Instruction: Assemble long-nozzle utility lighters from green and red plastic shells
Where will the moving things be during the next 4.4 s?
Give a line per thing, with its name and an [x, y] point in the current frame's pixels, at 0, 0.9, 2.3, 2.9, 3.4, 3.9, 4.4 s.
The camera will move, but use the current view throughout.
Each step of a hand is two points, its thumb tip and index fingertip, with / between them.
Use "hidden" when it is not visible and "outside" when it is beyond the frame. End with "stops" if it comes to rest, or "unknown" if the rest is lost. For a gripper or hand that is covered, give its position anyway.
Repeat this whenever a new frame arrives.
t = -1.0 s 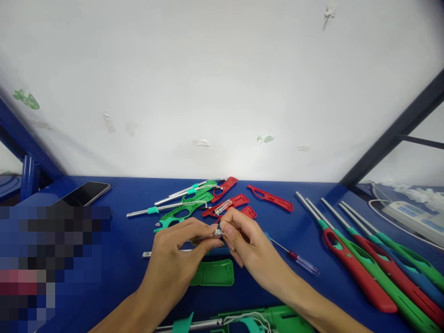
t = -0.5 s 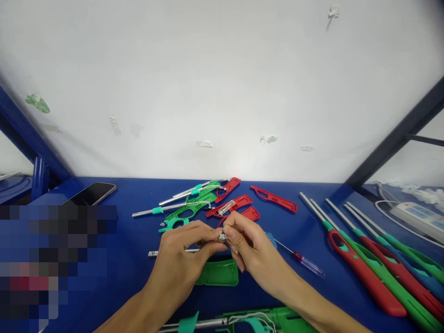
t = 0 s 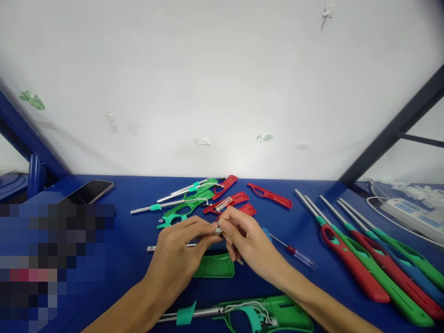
small clear fuel tank: [219, 230] [214, 224] [217, 224] [221, 221] [214, 219] [217, 216] [250, 193]
left hand: [218, 234]/[222, 235] [222, 227]/[213, 224] [218, 219]/[218, 219] [218, 216]/[215, 213] [213, 214]/[214, 214] [208, 211]/[215, 212] [214, 225]/[221, 239]
right hand: [219, 218]/[223, 234] [208, 238]/[210, 234] [214, 233]/[206, 236] [223, 217]/[215, 225] [216, 222]/[210, 225] [221, 220]/[213, 222] [254, 203]/[242, 197]

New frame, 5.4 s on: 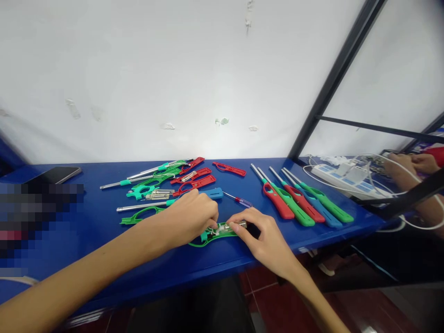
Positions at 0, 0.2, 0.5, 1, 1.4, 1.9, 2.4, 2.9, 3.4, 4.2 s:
open green lighter body with metal nozzle: [204, 235] [204, 235] [212, 235] [217, 232] [221, 230] [204, 234] [204, 240] stops
left hand: [211, 219]/[210, 231] [208, 220]/[206, 229] [202, 224]/[204, 235] unknown

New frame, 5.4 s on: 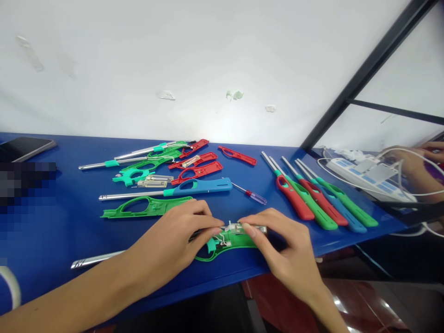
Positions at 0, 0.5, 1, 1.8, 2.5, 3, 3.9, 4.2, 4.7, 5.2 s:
small clear fuel tank: [246, 228] [243, 229] [240, 229] [238, 231] [238, 228] [237, 230] [243, 234] [242, 235] [242, 236] [240, 239]
open green lighter body with metal nozzle: [211, 243] [211, 244] [213, 249] [212, 254] [212, 252] [212, 253] [212, 253] [208, 249] [206, 243] [209, 248]
left hand: [217, 226]/[227, 232] [219, 227]/[224, 237] [218, 229]/[226, 240] [217, 231]/[223, 245] [217, 226]/[223, 235] [218, 226]/[222, 235] [208, 226]/[227, 226] [210, 254]/[217, 231] [211, 253]/[213, 239] [206, 258]/[211, 248]
right hand: [247, 226]/[240, 226] [244, 229]/[238, 226] [246, 229]/[238, 226] [245, 231]/[238, 230] [248, 228]/[238, 227] [248, 229]/[239, 231] [248, 227]/[243, 234] stops

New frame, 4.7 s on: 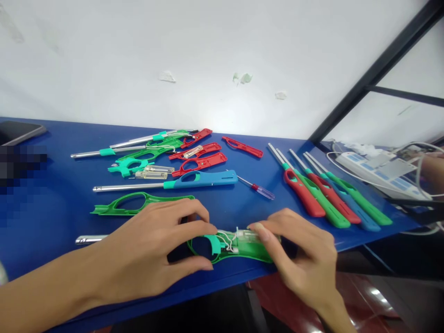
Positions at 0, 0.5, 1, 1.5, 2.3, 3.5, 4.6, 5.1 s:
left hand: [215, 253]/[217, 237] [209, 257]/[214, 246] [211, 258]/[215, 244] [209, 256]/[213, 243] [207, 253]/[209, 243] [209, 252]/[213, 239] [174, 232]/[182, 234] [175, 233]/[187, 234]
right hand: [257, 228]/[253, 234] [257, 228]/[251, 235] [249, 230]/[244, 235] [247, 231]/[240, 232] [239, 241]/[237, 236] [241, 241]/[237, 243] [234, 254]/[228, 237] [234, 252]/[228, 237]

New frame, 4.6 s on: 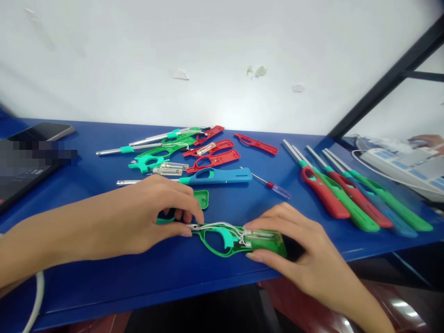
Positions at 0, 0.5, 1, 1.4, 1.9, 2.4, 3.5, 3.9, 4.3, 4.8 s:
left hand: [191, 226]/[199, 228] [192, 227]/[203, 228] [189, 224]/[201, 232] [192, 224]/[196, 231] [194, 227]/[197, 225] [193, 228]/[196, 230] [197, 225]/[202, 230] [194, 217]/[200, 226] [193, 219]/[194, 233] [198, 219]/[197, 230]

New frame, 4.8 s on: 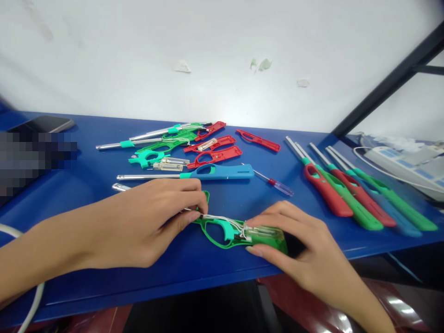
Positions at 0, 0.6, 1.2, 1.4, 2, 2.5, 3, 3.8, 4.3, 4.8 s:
open green lighter body with metal nozzle: [221, 226] [221, 225] [221, 224] [222, 224] [221, 224] [221, 225] [221, 224] [222, 225] [214, 221] [210, 222]
left hand: [199, 215]/[197, 225] [203, 222]/[203, 224] [204, 212]/[204, 219] [206, 212]/[201, 220] [205, 211]/[205, 216] [204, 211]/[206, 223] [201, 214]/[204, 225] [189, 221]/[208, 217] [173, 208]/[200, 215] [179, 209]/[201, 214]
right hand: [251, 243]/[246, 230] [252, 244]/[247, 230] [252, 244]/[247, 231] [251, 243]/[246, 229] [252, 243]/[247, 230] [250, 244]/[246, 230] [251, 244]/[246, 224] [243, 229]/[238, 215] [206, 221]/[200, 214] [210, 219]/[203, 216]

